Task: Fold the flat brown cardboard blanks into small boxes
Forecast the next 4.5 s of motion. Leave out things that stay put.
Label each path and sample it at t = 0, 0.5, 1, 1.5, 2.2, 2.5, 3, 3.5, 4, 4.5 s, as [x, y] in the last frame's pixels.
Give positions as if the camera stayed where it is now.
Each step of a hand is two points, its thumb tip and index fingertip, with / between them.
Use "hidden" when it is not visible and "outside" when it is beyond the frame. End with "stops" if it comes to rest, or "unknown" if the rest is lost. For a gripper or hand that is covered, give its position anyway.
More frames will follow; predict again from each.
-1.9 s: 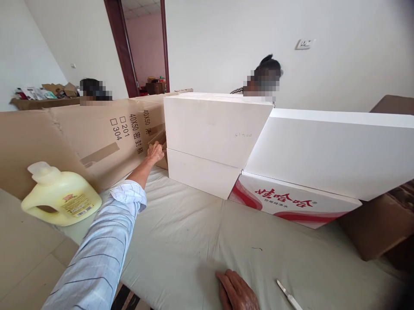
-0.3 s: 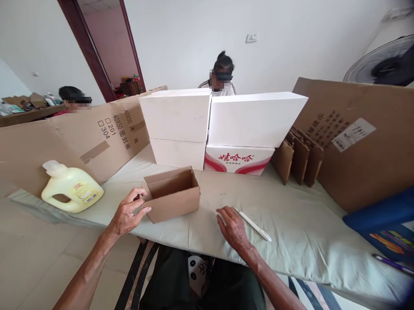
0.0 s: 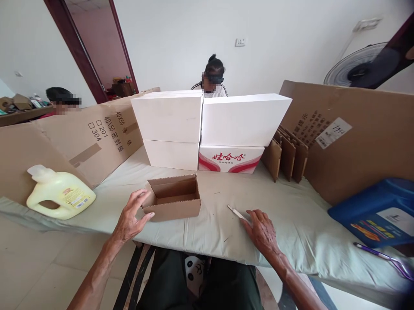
small brown cardboard box: [172, 198] [170, 195] [175, 202] [181, 209] [191, 207] [192, 209] [184, 214] [190, 216] [191, 220] [190, 223]
white utility knife: [241, 216] [241, 216] [241, 216] [241, 216] [241, 216] [241, 216] [241, 216] [249, 204] [202, 215] [192, 217]
strip of clear tape: hidden hidden hidden hidden [191, 200] [192, 199] [183, 207] [188, 212] [182, 216] hidden
left hand: [152, 209]/[150, 194] [157, 206]/[144, 186] unknown
right hand: [242, 216]/[243, 213] [243, 220]/[244, 220] [242, 220]/[244, 219] [214, 223]/[211, 201] [223, 201]/[210, 206] [224, 204]/[210, 208] [247, 222]/[246, 220] [250, 210]/[249, 214] [211, 218]/[212, 226] [202, 216]/[206, 224]

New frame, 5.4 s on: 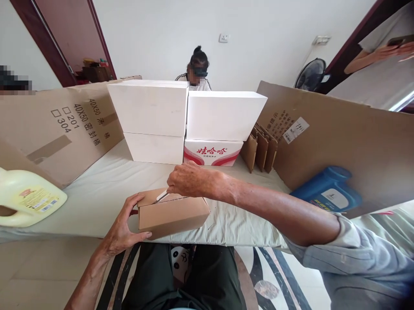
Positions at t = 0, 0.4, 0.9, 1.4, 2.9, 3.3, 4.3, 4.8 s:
small brown cardboard box: [173, 214] [172, 211] [173, 212] [174, 213] [177, 215] [176, 215] [174, 209] [178, 206]
white utility knife: [163, 195] [202, 190] [235, 193] [226, 217] stops
strip of clear tape: hidden hidden [187, 196] [186, 193] [207, 169] [191, 193] [64, 241] [61, 259]
left hand: [149, 228]/[144, 196] [149, 229]/[144, 197] [150, 227]/[143, 194] [144, 219]/[143, 191] [153, 196]/[157, 194] [156, 197]/[159, 187] [57, 233]/[52, 257] unknown
right hand: [168, 187]/[180, 187] [205, 185]/[218, 188] [239, 193]/[241, 200] [223, 203]/[220, 200] [212, 168]/[209, 180] [202, 180]/[199, 197] [190, 178]/[188, 180] [200, 175]/[197, 177]

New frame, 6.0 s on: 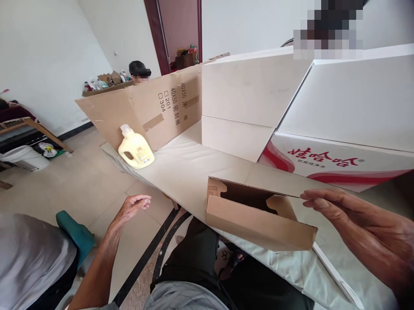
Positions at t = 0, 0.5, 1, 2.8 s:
small brown cardboard box: [259, 215] [259, 214] [260, 214] [239, 221]
strip of clear tape: [146, 202] [137, 201] [140, 203] hidden
left hand: [149, 199]/[149, 200] [144, 202]/[143, 202] [143, 194]/[144, 200] [195, 216]/[221, 216]

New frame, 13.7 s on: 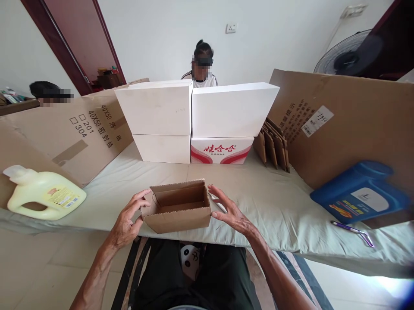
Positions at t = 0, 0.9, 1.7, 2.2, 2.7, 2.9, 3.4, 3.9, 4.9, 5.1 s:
small brown cardboard box: [177, 208] [181, 209] [176, 218] [177, 216] [175, 209] [174, 212] [173, 215] [174, 218] stops
white utility knife: [210, 198] [210, 198] [210, 198] hidden hidden hidden hidden [218, 197] [175, 214] [173, 212]
left hand: [141, 217]/[151, 208] [153, 233]/[148, 193] unknown
right hand: [211, 212]/[209, 186] [204, 221]/[206, 185] [203, 202]/[192, 192] [200, 177]/[193, 184] [195, 172]/[189, 178] [196, 174]/[189, 180] [210, 195]/[212, 195] [224, 201]/[223, 204] [183, 219]/[186, 218] [179, 214]/[186, 219]

